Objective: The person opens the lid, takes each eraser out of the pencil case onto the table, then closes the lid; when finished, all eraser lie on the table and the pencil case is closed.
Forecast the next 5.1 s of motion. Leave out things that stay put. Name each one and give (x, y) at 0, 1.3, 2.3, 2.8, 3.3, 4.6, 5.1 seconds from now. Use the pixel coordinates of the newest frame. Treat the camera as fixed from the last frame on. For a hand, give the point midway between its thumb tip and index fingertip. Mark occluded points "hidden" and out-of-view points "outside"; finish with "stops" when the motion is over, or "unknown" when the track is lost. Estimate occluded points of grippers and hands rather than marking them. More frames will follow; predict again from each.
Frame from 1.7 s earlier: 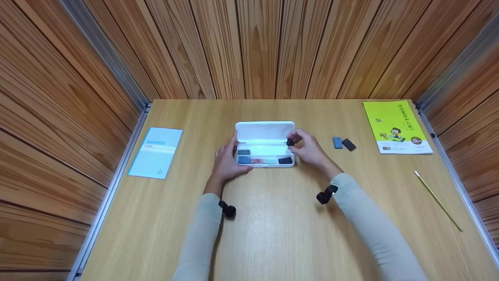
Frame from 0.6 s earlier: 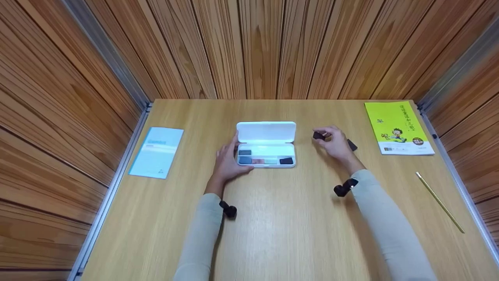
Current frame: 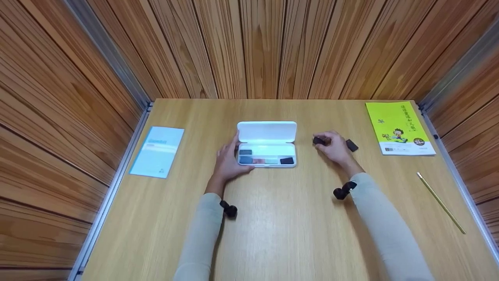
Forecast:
right hand: (319, 141) (312, 142) (279, 149) (265, 149) (254, 149) (248, 153) (247, 153)

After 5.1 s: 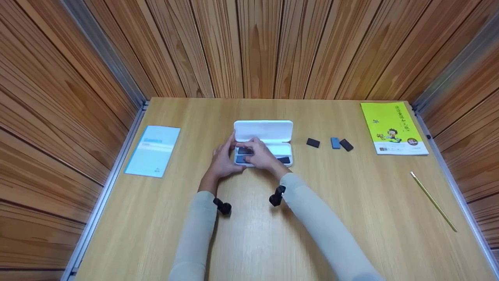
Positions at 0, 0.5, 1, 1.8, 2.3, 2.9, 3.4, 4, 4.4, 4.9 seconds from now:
grey eraser: (245, 151) (249, 149) (250, 148) (262, 146) (278, 146) (300, 145) (313, 149) (316, 153) stops
right hand: (244, 152) (249, 152) (250, 151) (262, 148) (276, 148) (298, 146) (311, 150) (314, 153) stops

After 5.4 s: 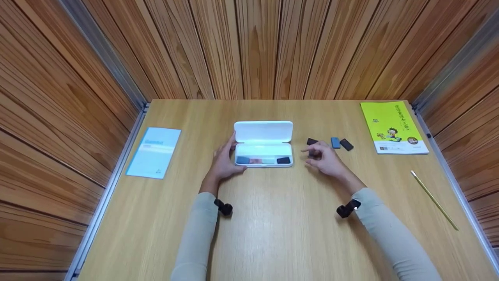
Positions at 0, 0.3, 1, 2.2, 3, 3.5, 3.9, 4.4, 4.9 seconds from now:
black eraser: (283, 160) (283, 160) (283, 160) (284, 161) (284, 160) (286, 159) (285, 159) (286, 157) (293, 154)
right hand: (308, 156) (300, 159) (286, 162) (283, 162) (282, 163) (285, 161) (286, 158) (288, 157) (296, 154)

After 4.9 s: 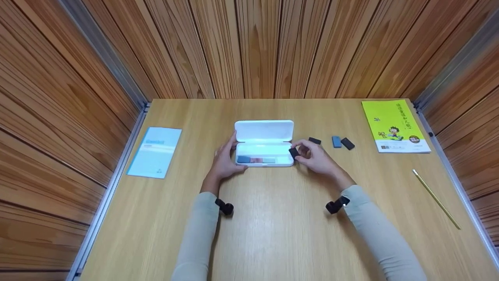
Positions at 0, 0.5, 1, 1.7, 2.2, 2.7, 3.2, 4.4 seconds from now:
black eraser: (294, 153) (311, 150) (329, 152) stops
right hand: (297, 153) (315, 150) (333, 151) (338, 153) (337, 153) (325, 156) (307, 161) (272, 161)

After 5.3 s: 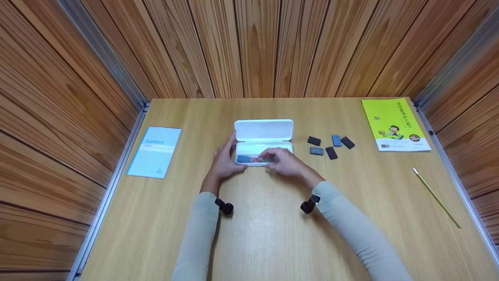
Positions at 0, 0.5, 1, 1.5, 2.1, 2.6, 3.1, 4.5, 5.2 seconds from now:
pale teal eraser: (267, 160) (267, 160) (269, 159) (269, 160) (269, 160) (270, 157) (271, 158) (301, 141) (324, 137)
right hand: (266, 163) (267, 163) (268, 164) (268, 164) (268, 164) (274, 157) (274, 158) (305, 139) (328, 135)

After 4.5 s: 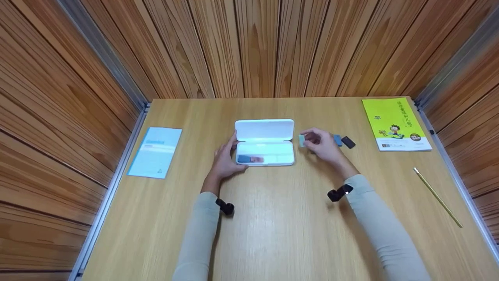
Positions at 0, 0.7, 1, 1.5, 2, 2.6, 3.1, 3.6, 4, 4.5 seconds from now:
pale teal eraser: (302, 140) (325, 136) stops
right hand: (306, 139) (329, 135) (331, 138) (331, 139) (332, 139) (322, 145) (301, 154) (281, 157) (271, 160) (265, 162)

